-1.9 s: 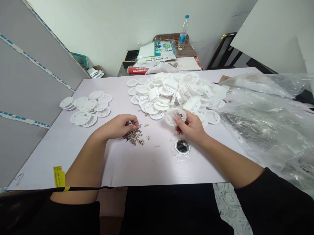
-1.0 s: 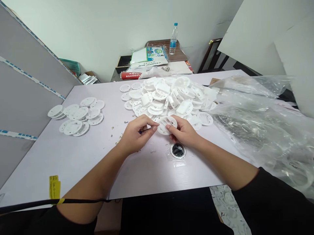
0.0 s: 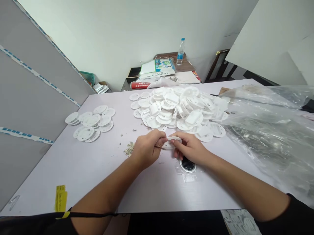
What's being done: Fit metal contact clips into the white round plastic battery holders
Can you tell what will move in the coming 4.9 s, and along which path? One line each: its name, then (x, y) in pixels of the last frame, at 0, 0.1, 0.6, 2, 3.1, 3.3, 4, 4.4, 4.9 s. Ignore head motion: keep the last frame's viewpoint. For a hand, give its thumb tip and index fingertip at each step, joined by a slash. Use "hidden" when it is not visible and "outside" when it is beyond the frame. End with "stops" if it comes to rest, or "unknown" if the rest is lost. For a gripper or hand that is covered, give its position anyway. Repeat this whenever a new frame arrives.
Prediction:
white round battery holder: (171, 142) (172, 143) (173, 147) (174, 136) (171, 134) (171, 136) (173, 138) (178, 143) (174, 146)
small thin screwdriver: (158, 147) (160, 147) (162, 149) hidden hidden hidden hidden hidden (162, 139)
left hand: (164, 138)/(163, 140) (165, 138)/(165, 142) (169, 143)/(167, 144) (165, 135)/(166, 132) (162, 132)/(160, 134) (162, 133)/(160, 134) (167, 135)/(164, 132) (171, 140)/(168, 136) (157, 139)/(160, 135)
right hand: (170, 139)/(169, 143) (170, 140)/(169, 142) (170, 143)/(166, 138) (175, 133)/(184, 131) (173, 142)/(173, 131) (171, 146)/(172, 133) (175, 146)/(175, 135) (168, 160)/(171, 131) (170, 154)/(168, 140)

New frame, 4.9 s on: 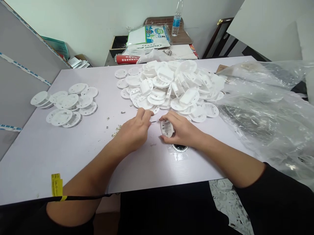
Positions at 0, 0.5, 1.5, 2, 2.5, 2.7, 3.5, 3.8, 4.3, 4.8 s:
small thin screwdriver: (153, 121) (158, 128) hidden hidden hidden hidden hidden hidden hidden hidden
left hand: (148, 122)/(151, 117) (153, 125)/(156, 127) (151, 127)/(159, 129) (151, 128)/(160, 129) (149, 131)/(158, 130) (150, 130)/(159, 129) (150, 129)/(160, 127) (152, 128)/(162, 127) stops
right hand: (162, 137)/(160, 122) (163, 137)/(162, 123) (163, 136)/(163, 125) (164, 136)/(162, 125) (164, 136)/(164, 127) (164, 136)/(165, 126) stops

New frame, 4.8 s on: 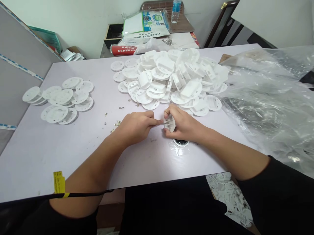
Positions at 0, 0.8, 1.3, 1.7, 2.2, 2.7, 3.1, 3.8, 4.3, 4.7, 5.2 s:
white round battery holder: (169, 123) (171, 119) (168, 109) (166, 111) (166, 111) (169, 109) (167, 112) (166, 115) (165, 116) (165, 115) (164, 118)
small thin screwdriver: hidden (160, 118) (147, 114) (145, 119) (144, 116) (118, 105) (125, 108) (122, 102) (125, 101) (124, 100) (147, 115)
left hand: (153, 123)/(163, 123) (154, 122)/(162, 117) (162, 118)/(157, 115) (161, 123)/(154, 122) (157, 119)/(151, 117) (128, 106)/(128, 105) (127, 112)/(130, 111) (121, 107)/(126, 100) (128, 103)/(129, 101) (126, 102)/(127, 104) (154, 118)/(150, 119)
right hand: (166, 130)/(167, 120) (164, 128)/(170, 115) (178, 103)/(163, 116) (172, 111)/(165, 122) (171, 111)/(160, 123) (166, 116)/(164, 105) (165, 121)/(162, 107) (163, 123)/(161, 110) (162, 124)/(160, 111) (164, 124)/(160, 111) (166, 125)/(160, 112)

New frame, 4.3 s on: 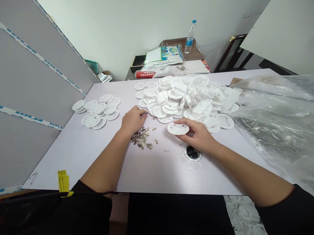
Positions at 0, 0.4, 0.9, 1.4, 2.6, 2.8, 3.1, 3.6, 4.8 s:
white round battery holder: (178, 129) (178, 128) (178, 130) (177, 131) (179, 132) (182, 133) (183, 134) (183, 135) (181, 136)
small thin screwdriver: (144, 114) (143, 113) (162, 126) (162, 128) (165, 128) (168, 126) (167, 124) (168, 125) (172, 136)
left hand: (146, 115)/(147, 114) (145, 114)/(145, 116) (169, 130)/(165, 131) (169, 130)/(165, 132) (171, 132)/(167, 131) (174, 135)/(167, 129) (174, 136)/(166, 130) (175, 138)/(167, 134) (164, 135)/(173, 136)
right hand: (176, 136)/(174, 125) (177, 136)/(174, 124) (179, 137)/(174, 125) (179, 138)/(174, 124) (180, 139)/(176, 124) (179, 141)/(178, 124) (180, 142)/(180, 125) (179, 144)/(181, 127) (183, 141)/(176, 133)

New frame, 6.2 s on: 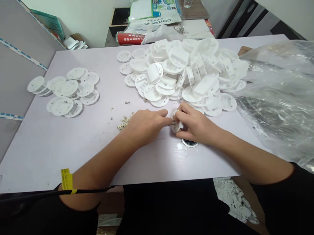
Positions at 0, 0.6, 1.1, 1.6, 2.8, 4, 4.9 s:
white round battery holder: (176, 122) (181, 113) (174, 111) (176, 114) (63, 85) stops
white round battery holder: hidden (208, 85) (208, 85) (208, 85) (209, 89) (194, 110) (180, 115)
small thin screwdriver: (164, 117) (160, 110) (161, 105) (153, 113) (127, 88) (135, 110) (147, 104)
left hand: (152, 124)/(162, 127) (165, 118)/(170, 110) (171, 116)/(168, 110) (169, 118)/(166, 116) (130, 87)/(131, 82) (144, 118)/(146, 116) (152, 110)/(150, 111)
right hand: (177, 130)/(179, 126) (180, 120)/(184, 113) (180, 110)/(178, 121) (177, 117)/(190, 126) (202, 91)/(210, 80) (205, 95)/(183, 106) (177, 111)/(173, 111)

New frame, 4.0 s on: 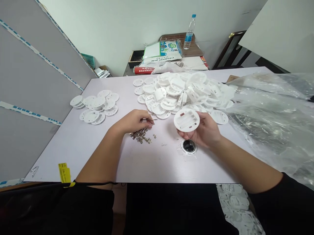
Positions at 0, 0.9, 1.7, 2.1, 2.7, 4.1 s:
white round battery holder: (186, 120) (178, 124) (176, 126) (180, 124) (182, 119) (175, 127)
small thin screwdriver: (145, 120) (154, 116) (155, 117) (156, 117) (154, 113) (163, 117)
small metal contact clip: hidden (157, 124) (164, 120) (164, 118) (165, 119) hidden
left hand: (151, 127)/(153, 125) (157, 120)/(156, 121) (165, 120)/(164, 117) (166, 117)/(164, 114) (166, 118)/(165, 117) (171, 122)/(169, 119)
right hand: (194, 110)/(180, 117) (176, 121)/(174, 122) (175, 125)/(175, 123) (176, 124)/(175, 119) (179, 121)/(182, 112) (173, 128)/(181, 124)

